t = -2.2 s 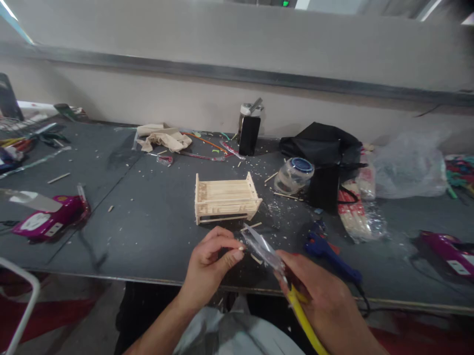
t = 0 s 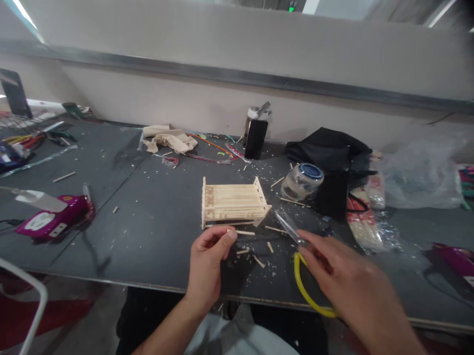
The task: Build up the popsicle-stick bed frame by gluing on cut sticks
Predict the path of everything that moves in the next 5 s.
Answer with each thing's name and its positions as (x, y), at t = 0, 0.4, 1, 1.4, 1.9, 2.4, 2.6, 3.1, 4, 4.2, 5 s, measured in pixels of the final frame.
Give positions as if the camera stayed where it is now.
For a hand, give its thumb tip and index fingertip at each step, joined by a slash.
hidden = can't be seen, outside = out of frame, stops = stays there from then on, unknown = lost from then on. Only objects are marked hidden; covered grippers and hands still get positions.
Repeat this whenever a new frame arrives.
scissors with red and yellow handles: (302, 247) (307, 252) (307, 252) (307, 252) (307, 252) (307, 252) (307, 252) (307, 252) (301, 248) (303, 250) (279, 276)
short wooden stick: (244, 233) (242, 230) (239, 223) (238, 222) (239, 222) (241, 222) (242, 222) (241, 222) (245, 222) stops
left hand: (234, 233)/(233, 231) (236, 231)/(233, 229) (231, 236)/(233, 225) (232, 236)/(233, 222) (234, 236)/(234, 223) (238, 226)/(241, 222) (238, 231)/(242, 219) (231, 229)/(237, 211) (228, 223)/(238, 212) stops
right hand: (304, 249)/(297, 233) (253, 234)/(248, 231) (251, 222)/(249, 224) (247, 221)/(245, 224) (247, 222)/(244, 223) (247, 221)/(244, 218) (247, 221)/(243, 217) (247, 221)/(243, 218) (307, 256)/(310, 240) (313, 269)/(314, 249) (269, 288)/(272, 280)

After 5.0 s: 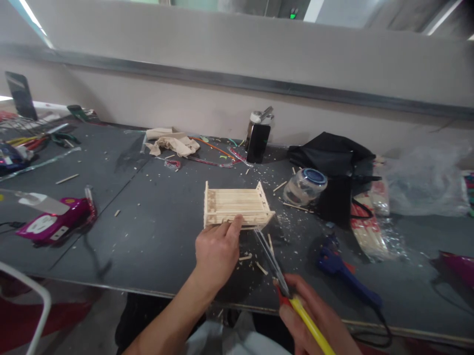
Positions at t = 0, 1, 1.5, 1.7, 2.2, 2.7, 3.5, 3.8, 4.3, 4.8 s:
scissors with red and yellow handles: (284, 286) (280, 280) (297, 316) (306, 336) outside outside outside outside outside outside
short wooden stick: (249, 228) (248, 227) (272, 272) (277, 283) (304, 335) (296, 333) hidden hidden hidden hidden
left hand: (231, 230)/(241, 218) (235, 232)/(243, 220) (269, 280)/(272, 275) (275, 292)/(277, 300) (304, 348)/outside (290, 345)/outside (308, 346)/outside (314, 344)/outside (292, 323)/(290, 341) (297, 334)/(292, 347)
right hand: (274, 297)/(275, 289) (270, 283)/(269, 287) unknown

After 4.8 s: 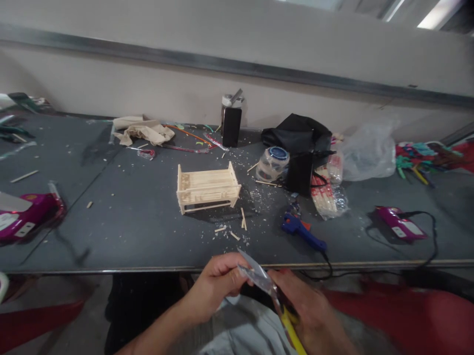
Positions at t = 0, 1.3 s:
left hand: (250, 271)/(249, 284) (252, 262)/(253, 269)

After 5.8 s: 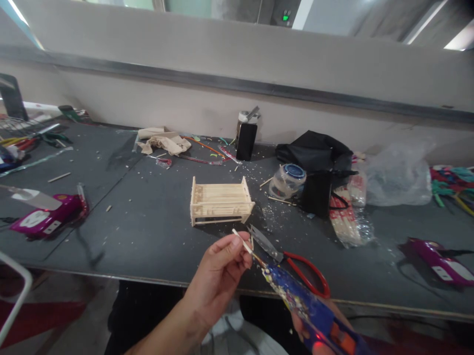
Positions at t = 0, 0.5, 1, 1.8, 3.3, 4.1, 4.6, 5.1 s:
short wooden stick: (242, 242) (242, 241) (241, 247) (218, 226) (218, 207) stops
blue hot glue gun: hidden hidden (362, 288) (313, 252) stops
left hand: (241, 239)/(247, 235) (242, 240)/(248, 235) (241, 244)/(244, 242) (223, 229)/(221, 227) (208, 214)/(208, 205) (210, 212)/(206, 199) stops

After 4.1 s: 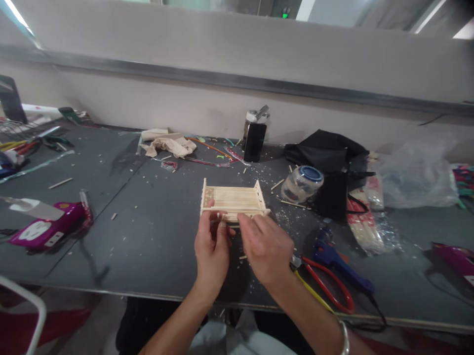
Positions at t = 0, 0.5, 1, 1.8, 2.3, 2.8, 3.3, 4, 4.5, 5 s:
short wooden stick: (231, 214) (231, 215) (231, 215) (240, 216) (247, 212) stops
left hand: (225, 221)/(219, 206) (225, 222)/(220, 206) (225, 221)/(219, 206) (233, 239)/(236, 216) (237, 227)/(241, 213) (235, 226)/(242, 212) stops
right hand: (243, 221)/(238, 219) (241, 222)/(238, 220) (242, 222)/(237, 220) (247, 223)/(245, 214) (257, 221)/(252, 213) (255, 221)/(246, 213) (253, 221)/(245, 213) stops

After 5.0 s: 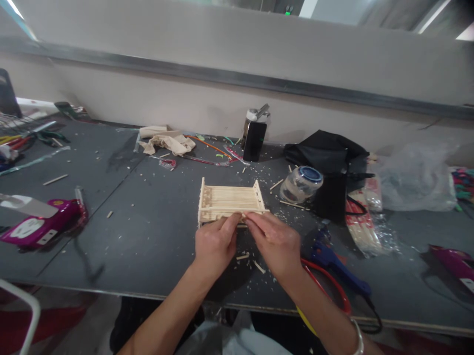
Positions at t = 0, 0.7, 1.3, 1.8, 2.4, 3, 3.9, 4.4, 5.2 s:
left hand: (231, 225)/(240, 214) (233, 224)/(239, 213) (220, 226)/(217, 214) (224, 220)/(222, 210) (225, 220)/(223, 213) (226, 218)/(223, 215) (225, 219)/(223, 214) (225, 220)/(222, 213) (218, 240)/(218, 221)
right hand: (248, 220)/(242, 215) (248, 222)/(245, 214) (252, 223)/(249, 214) (248, 222)/(247, 212) (243, 221)/(243, 219) (242, 221)/(243, 222) (229, 219)/(227, 217) (229, 223)/(228, 214) (284, 252)/(287, 270)

